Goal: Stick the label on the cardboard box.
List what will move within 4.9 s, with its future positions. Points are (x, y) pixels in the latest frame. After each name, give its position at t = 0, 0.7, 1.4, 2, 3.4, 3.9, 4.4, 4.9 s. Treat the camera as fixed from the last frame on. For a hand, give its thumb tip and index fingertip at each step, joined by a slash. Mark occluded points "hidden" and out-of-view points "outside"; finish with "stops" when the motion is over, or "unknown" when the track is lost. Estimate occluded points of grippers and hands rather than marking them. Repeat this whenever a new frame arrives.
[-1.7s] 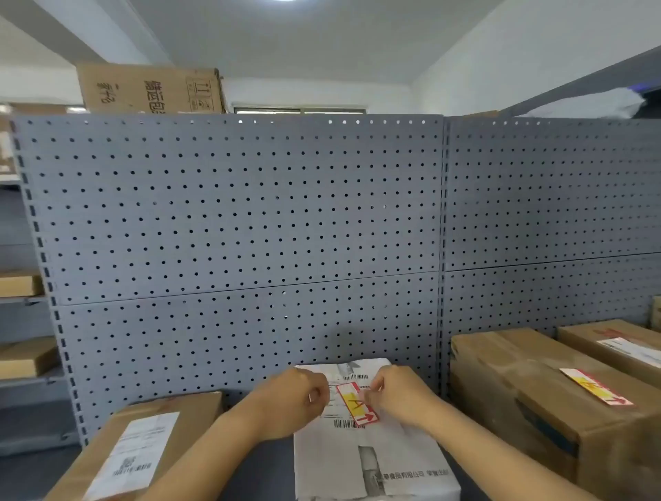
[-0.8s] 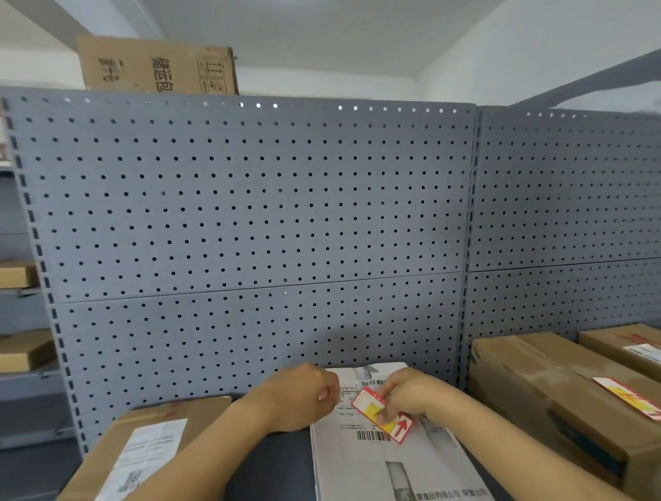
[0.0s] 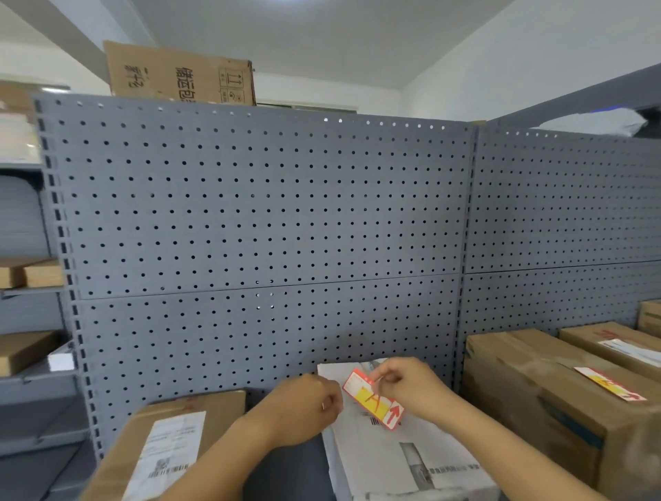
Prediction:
red and yellow label marked A: (373, 399) outside outside outside outside outside outside outside
left hand: (339, 400)/(337, 407) outside outside outside outside outside outside outside
right hand: (378, 384)/(367, 382) outside outside outside outside outside outside outside

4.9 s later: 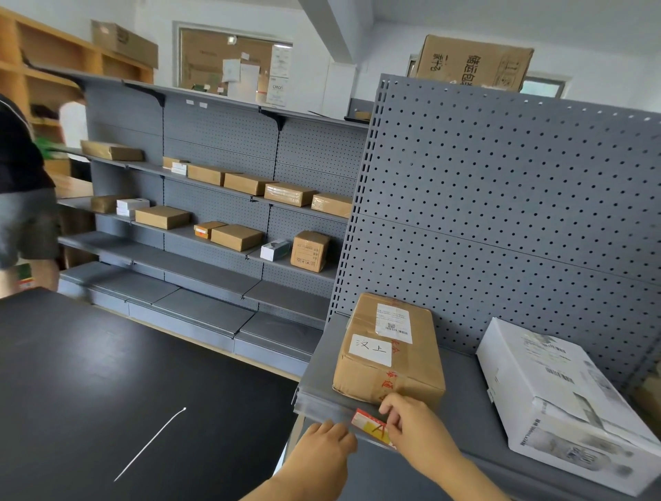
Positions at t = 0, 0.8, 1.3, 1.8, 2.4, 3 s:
red and yellow label marked A: (373, 428) (379, 423) (364, 416) stops
left hand: (340, 442)/(354, 428) (341, 443)/(354, 431) (431, 423)/(440, 419) outside outside outside
right hand: (387, 421)/(380, 416) (399, 422)/(393, 427) (469, 456)/(464, 457) outside outside outside

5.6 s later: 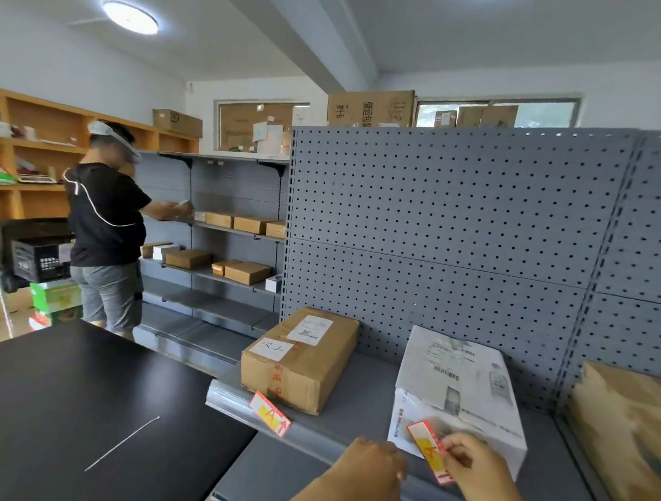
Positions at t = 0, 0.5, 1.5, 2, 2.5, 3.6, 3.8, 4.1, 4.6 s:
red and yellow label marked B: (431, 451) (442, 466) (439, 488) (430, 479) stops
left hand: (396, 465)/(395, 464) (402, 487)/(409, 474) (407, 500)/(414, 478) outside/(468, 494) outside unknown
right hand: (438, 469)/(441, 462) (454, 487)/(455, 479) (439, 491)/(441, 481) outside outside unknown

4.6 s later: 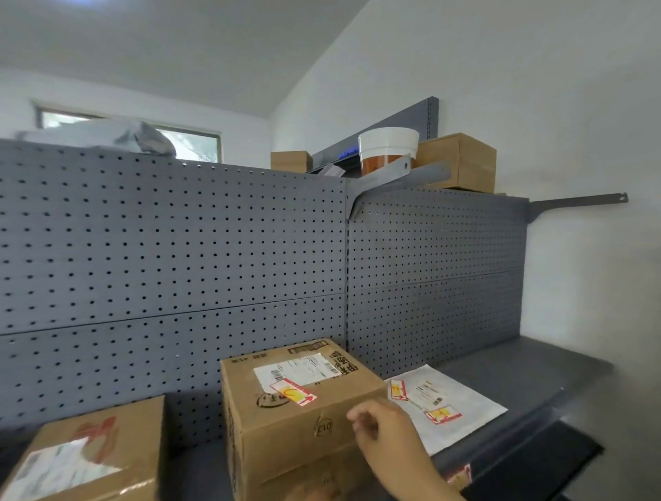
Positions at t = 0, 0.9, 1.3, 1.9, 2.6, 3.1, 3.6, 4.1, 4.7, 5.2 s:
red and yellow label marked C: (293, 391) hidden hidden outside outside outside outside outside outside outside

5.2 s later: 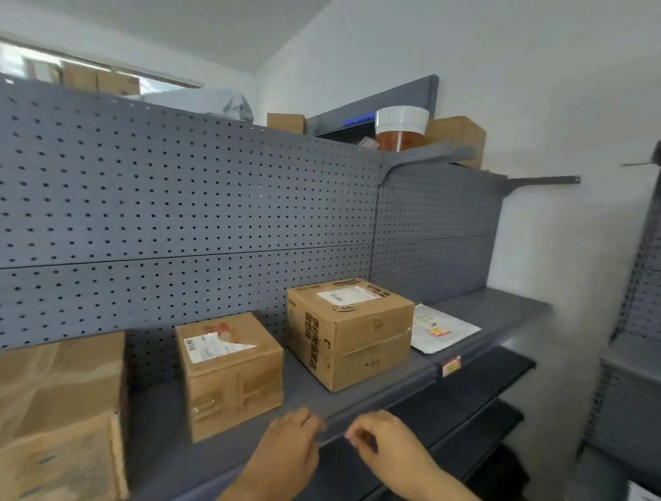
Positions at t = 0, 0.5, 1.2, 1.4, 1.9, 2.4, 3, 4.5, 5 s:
red and yellow label marked D: (451, 366) (451, 366) (451, 366) (450, 364) (455, 346) (406, 359) (311, 420) (256, 429) (258, 444)
left hand: (320, 431)/(328, 419) (446, 389)/(450, 381) (452, 345)/(448, 344) (448, 342)/(446, 339) (438, 341)/(436, 340) (383, 363)/(378, 358) (262, 445)/(261, 439) (228, 496)/(232, 464) (231, 496)/(236, 452)
right hand: (352, 441)/(344, 440) (474, 411)/(464, 406) (463, 357)/(452, 349) (451, 352)/(441, 341) (457, 340)/(456, 340) (406, 358)/(407, 356) (308, 421)/(309, 417) (259, 429)/(255, 426) (258, 442)/(254, 441)

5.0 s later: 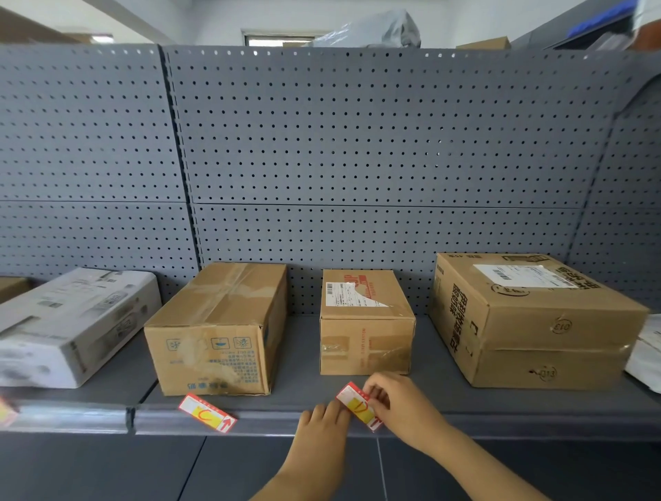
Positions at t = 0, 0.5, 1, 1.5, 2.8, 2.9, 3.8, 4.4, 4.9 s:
red and yellow arrow label: (624, 326) (624, 326) (624, 326) (624, 326) (624, 326) (621, 326) (648, 319) outside (654, 416)
left hand: (337, 437)/(349, 400) (341, 413)/(352, 396) (445, 391)/(450, 382) (649, 409)/(640, 405) unknown
right hand: (369, 402)/(364, 399) (380, 392)/(374, 388) (487, 402)/(478, 398) outside (642, 311)/(642, 319) (625, 307)/(631, 317) (658, 316)/(660, 318) outside outside

